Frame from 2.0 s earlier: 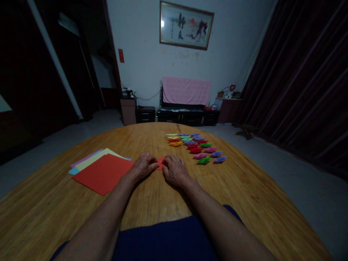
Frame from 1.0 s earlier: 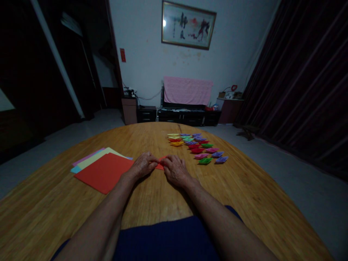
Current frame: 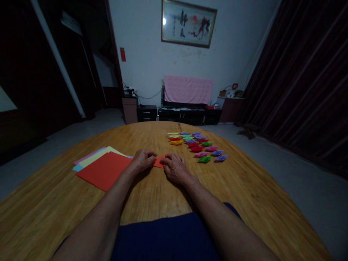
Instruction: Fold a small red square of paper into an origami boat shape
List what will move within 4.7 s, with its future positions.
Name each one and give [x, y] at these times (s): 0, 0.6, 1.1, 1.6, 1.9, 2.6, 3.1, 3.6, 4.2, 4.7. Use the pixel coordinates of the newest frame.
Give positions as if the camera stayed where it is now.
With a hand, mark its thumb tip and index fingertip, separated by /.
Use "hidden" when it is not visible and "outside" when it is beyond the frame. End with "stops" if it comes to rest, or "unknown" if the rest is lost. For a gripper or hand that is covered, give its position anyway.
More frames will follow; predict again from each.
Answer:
left hand: [154, 157]/[157, 157] [161, 164]/[157, 162] [149, 164]/[145, 157] [159, 164]/[158, 166] [159, 164]/[159, 161] [160, 164]/[160, 164] [157, 165]/[160, 164] [155, 165]/[157, 160] [152, 165]/[157, 164] [155, 165]/[156, 169]

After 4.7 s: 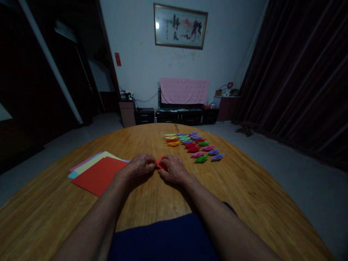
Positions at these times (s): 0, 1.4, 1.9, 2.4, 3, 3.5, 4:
small folded red paper: [159, 163] [159, 170] [164, 169] [159, 168] stops
left hand: [152, 168]/[153, 172] [152, 162]/[155, 161] [155, 170]/[158, 170] [155, 167]/[158, 168] stops
right hand: [160, 171]/[160, 167] [164, 168]/[161, 169] [161, 171]/[161, 166] [165, 166]/[159, 167] [165, 171]/[162, 174] [164, 171]/[162, 172] [167, 172]/[162, 172]

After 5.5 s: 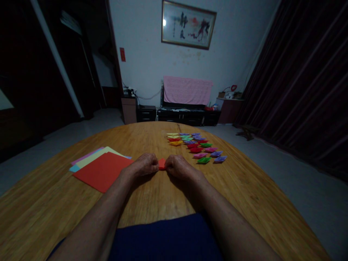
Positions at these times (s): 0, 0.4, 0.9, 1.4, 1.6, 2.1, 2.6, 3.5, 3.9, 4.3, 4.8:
left hand: [155, 170]/[154, 172] [155, 170]/[154, 173] [157, 170]/[154, 172] [157, 167]/[154, 170] [157, 167]/[154, 170] [154, 167]/[151, 170] [151, 168]/[151, 169] [147, 169]/[152, 169] [148, 170]/[151, 169] [160, 166]/[153, 169] [165, 165]/[153, 165]

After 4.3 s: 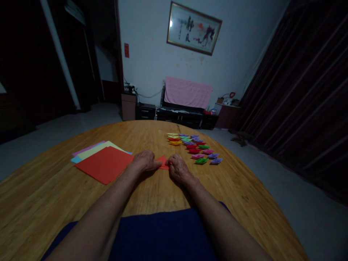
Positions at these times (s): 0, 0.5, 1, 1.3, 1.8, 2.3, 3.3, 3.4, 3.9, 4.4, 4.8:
small folded red paper: [162, 162] [161, 162] [161, 163] [160, 163] [159, 163] [161, 163] [160, 160] [160, 160] [163, 156] stops
left hand: [160, 163]/[152, 166] [164, 162]/[152, 162] [156, 163]/[150, 164] [151, 163]/[147, 164] [150, 164]/[147, 165] [146, 164]/[146, 165] [146, 163]/[146, 165] [148, 162]/[149, 163] [162, 153]/[161, 152] [163, 151]/[165, 144] [159, 155]/[162, 156]
right hand: [171, 165]/[166, 166] [167, 163]/[167, 166] [169, 165]/[164, 165] [172, 166]/[165, 165] [163, 163]/[166, 163] [173, 164]/[167, 163] [170, 162]/[168, 160] [171, 161]/[169, 160] [167, 155]/[168, 150] [171, 156]/[167, 154] [167, 156]/[166, 156]

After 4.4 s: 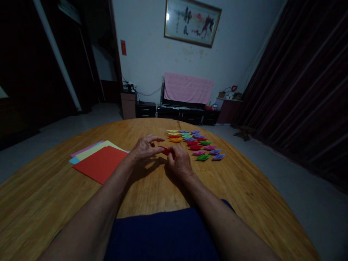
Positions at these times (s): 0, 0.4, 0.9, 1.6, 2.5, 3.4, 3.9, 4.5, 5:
small folded red paper: [166, 152] [164, 152] [162, 161] [164, 161] stops
left hand: [162, 149]/[164, 142] [158, 153]/[161, 154] [154, 166]/[157, 168] [160, 165]/[155, 168] [160, 164]/[156, 168] [160, 165]/[155, 167] [159, 165]/[155, 167] [158, 163]/[152, 167] [157, 163]/[152, 166]
right hand: [171, 153]/[167, 152] [167, 154]/[166, 154] [168, 166]/[165, 165] [170, 162]/[169, 166] [174, 161]/[176, 167] [179, 165]/[180, 167] [174, 161]/[176, 165] stops

